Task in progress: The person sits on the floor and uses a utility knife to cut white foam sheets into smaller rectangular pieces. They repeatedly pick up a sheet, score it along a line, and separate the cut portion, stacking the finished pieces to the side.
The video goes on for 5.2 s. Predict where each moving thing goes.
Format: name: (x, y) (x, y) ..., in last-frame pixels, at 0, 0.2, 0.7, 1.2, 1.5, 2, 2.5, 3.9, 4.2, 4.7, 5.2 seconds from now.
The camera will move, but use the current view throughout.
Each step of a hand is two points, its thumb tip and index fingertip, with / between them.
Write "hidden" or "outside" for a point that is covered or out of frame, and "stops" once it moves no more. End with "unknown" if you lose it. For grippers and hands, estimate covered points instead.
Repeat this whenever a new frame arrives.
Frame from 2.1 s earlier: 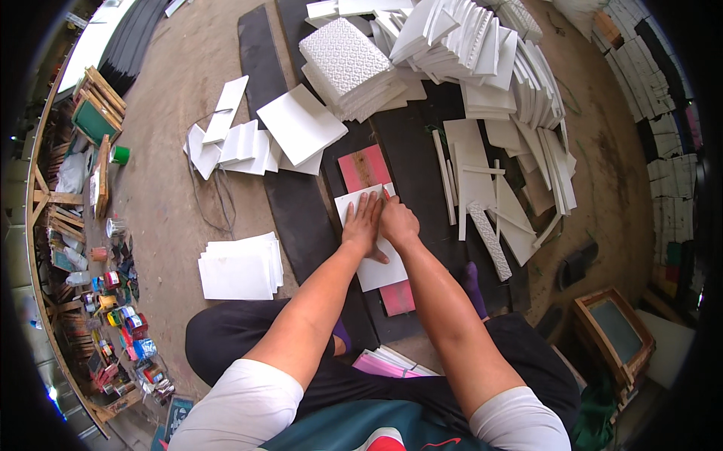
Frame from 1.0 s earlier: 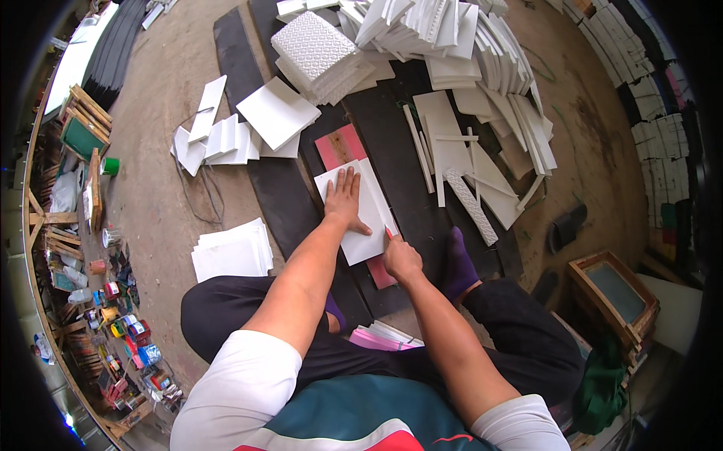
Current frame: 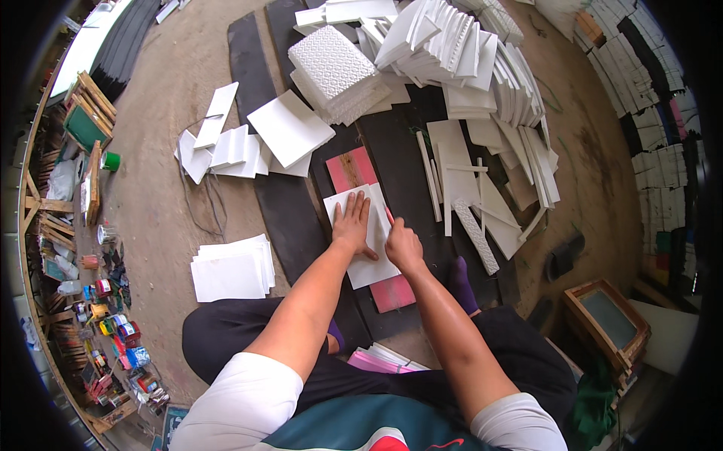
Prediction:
red utility knife: (390, 215) (378, 196) (371, 192) (381, 220) (393, 251) (406, 281) (416, 251) (391, 216) (367, 209) (343, 205) (334, 226)
white rectangular foam template: (359, 237) (358, 238) hidden hidden hidden (358, 236) (359, 234) (350, 224) (328, 223) (310, 216) (306, 244)
white foam sheet: hidden hidden hidden hidden hidden hidden hidden (300, 214) (273, 223) (250, 255) (232, 276)
narrow white foam strip: hidden hidden hidden (385, 217) (385, 217) (403, 246) (404, 234) (453, 182) stops
right hand: (394, 237)/(400, 230) (380, 215)/(386, 209) (368, 201)/(379, 201) (374, 240)/(390, 231) (394, 267)/(400, 260) (409, 296)/(415, 292) (403, 263)/(421, 261) (384, 230)/(394, 231) (358, 228)/(367, 228) (333, 224)/(342, 220) (328, 243)/(335, 240)

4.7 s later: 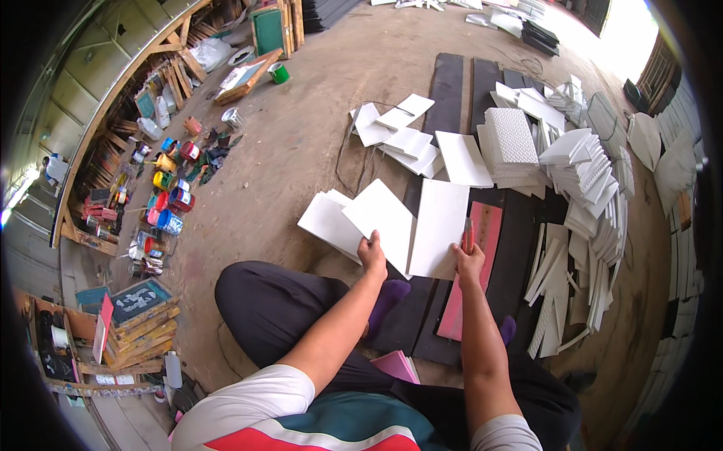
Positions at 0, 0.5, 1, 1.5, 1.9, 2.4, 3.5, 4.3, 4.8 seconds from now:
red utility knife: (468, 237) (450, 248) (457, 251) (490, 257) (496, 265) (521, 281) (515, 297) (525, 292) (491, 298)
white rectangular foam template: (439, 229) (420, 247) (426, 248) (465, 242) (475, 249) (507, 254) (498, 277) (504, 272) (466, 287)
white foam sheet: (380, 223) (340, 229) stops
wide white foam sheet: (463, 159) (463, 159) (463, 159) (463, 159) (460, 161) (454, 214) (454, 251) (458, 235) (448, 266)
left hand: (374, 231)/(375, 234) (321, 236)/(315, 243) (349, 227)/(328, 226) (447, 230)/(442, 223) (447, 180)/(436, 179) (454, 256)/(440, 246) (436, 266)/(420, 271) (443, 244)/(436, 247) (440, 266)/(440, 265)
right hand: (452, 246)/(458, 248) (437, 257)/(443, 259) (443, 259)/(448, 261) (475, 260)/(479, 264) (483, 268)/(486, 272) (511, 276)/(512, 281) (502, 298)/(505, 300) (511, 293)/(513, 297) (477, 302)/(480, 304)

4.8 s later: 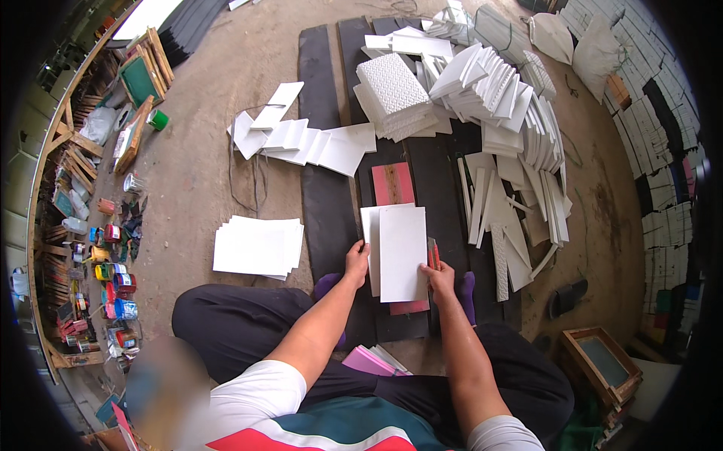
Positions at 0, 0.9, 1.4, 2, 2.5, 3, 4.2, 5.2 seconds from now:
red utility knife: (434, 255) (419, 252) (418, 252) (437, 251) (428, 253) stops
white rectangular foam template: (403, 254) (394, 253) (393, 253) (391, 234) (390, 233) (391, 230) (392, 232) (392, 239)
wide white foam sheet: (373, 242) (393, 248) (397, 248) (411, 225) (411, 222) (414, 220) (419, 224) (418, 229)
left hand: (367, 244)/(369, 241) (367, 246)/(375, 244) (368, 245)/(376, 245) (376, 229)/(375, 228) (381, 245)/(366, 237) (385, 251)/(370, 238) (385, 252)/(371, 238) (380, 257)/(368, 243)

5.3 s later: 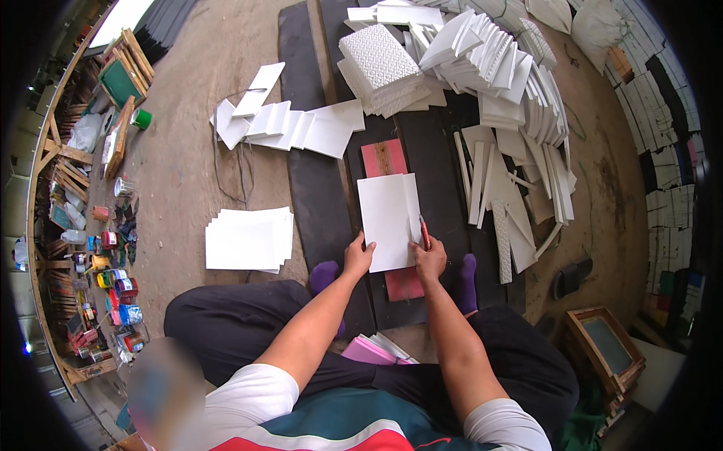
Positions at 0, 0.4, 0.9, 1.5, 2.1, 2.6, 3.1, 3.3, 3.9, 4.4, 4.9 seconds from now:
red utility knife: (425, 233) (420, 234) (420, 236) (408, 192) (401, 190) (401, 188) (406, 224) (410, 241) (416, 280) (412, 204) (400, 190)
wide white foam sheet: (412, 212) (407, 213) (408, 214) (403, 200) (405, 188) (405, 188) (405, 210) (406, 217) (408, 223) (404, 197) (405, 189)
left hand: (376, 242)/(361, 229) (373, 246)/(355, 229) (396, 212)/(390, 190) (397, 215)/(389, 190) (392, 218)/(389, 187) (392, 216)/(389, 188) stops
right hand: (413, 243)/(425, 237) (409, 244)/(422, 237) (409, 246)/(422, 239) (406, 206)/(413, 204) (402, 203)/(408, 201) (398, 198)/(406, 202) (409, 237)/(414, 237) (413, 255)/(416, 255) (420, 297)/(424, 296) (411, 220)/(418, 221) (400, 205)/(407, 204)

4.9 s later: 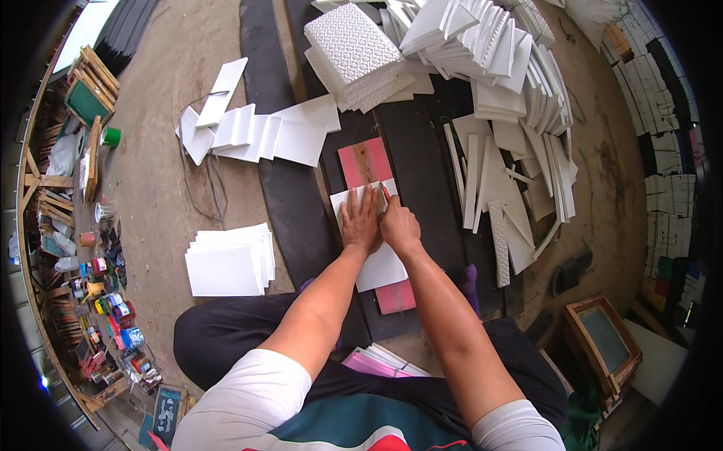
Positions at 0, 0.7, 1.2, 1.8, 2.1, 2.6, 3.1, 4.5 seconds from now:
red utility knife: (385, 194) (387, 207) (394, 232) (404, 273) (406, 287) (422, 255) (426, 226) (350, 215)
white rectangular foam template: (364, 238) (360, 236) (362, 235) (364, 234) (365, 234) (370, 234) (366, 230) (312, 223)
wide white foam sheet: (391, 189) (389, 194) hidden hidden hidden hidden hidden (230, 267)
narrow white foam strip: hidden hidden hidden (402, 227) (402, 227) (407, 224) (412, 203) (446, 184)
right hand: (386, 212)/(393, 208) (386, 219)/(395, 220) (398, 250)/(402, 246) (408, 287)/(412, 285) (410, 303)/(414, 300) (417, 264)/(424, 261) (413, 240)/(429, 239) (339, 232)/(344, 225)

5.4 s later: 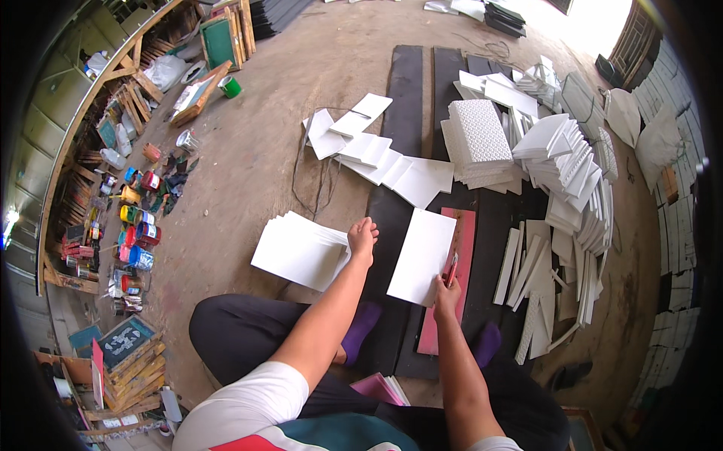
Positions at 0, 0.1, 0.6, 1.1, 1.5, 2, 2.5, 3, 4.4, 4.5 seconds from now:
red utility knife: (452, 269) (454, 272) (457, 276) (452, 278) (486, 272) (468, 304) (459, 296) (458, 299) (432, 276) (433, 276)
white rectangular foam template: (421, 257) (426, 258) (428, 260) (422, 265) (458, 252) (442, 294) (435, 284) (436, 284) (400, 267) (401, 268)
white foam sheet: (383, 167) (383, 167) (385, 166) (384, 163) (399, 178) (433, 265) (437, 285) (439, 286) (294, 266) (296, 266)
left hand: (368, 216)/(367, 216) (372, 206)/(373, 210) (373, 173)/(374, 182) (375, 172)/(374, 180) (401, 205)/(397, 198) (421, 320)/(416, 297) (418, 294)/(413, 279) (417, 295)/(412, 282) (294, 275)/(291, 277) (296, 276)/(293, 279)
right hand: (437, 276)/(438, 275) (440, 277)/(442, 276) (443, 280)/(445, 278) (438, 284)/(440, 282) (471, 276)/(474, 274) (460, 310)/(464, 308) (453, 301)/(457, 299) (452, 302)/(456, 300) (418, 281)/(423, 283) (419, 283)/(424, 285)

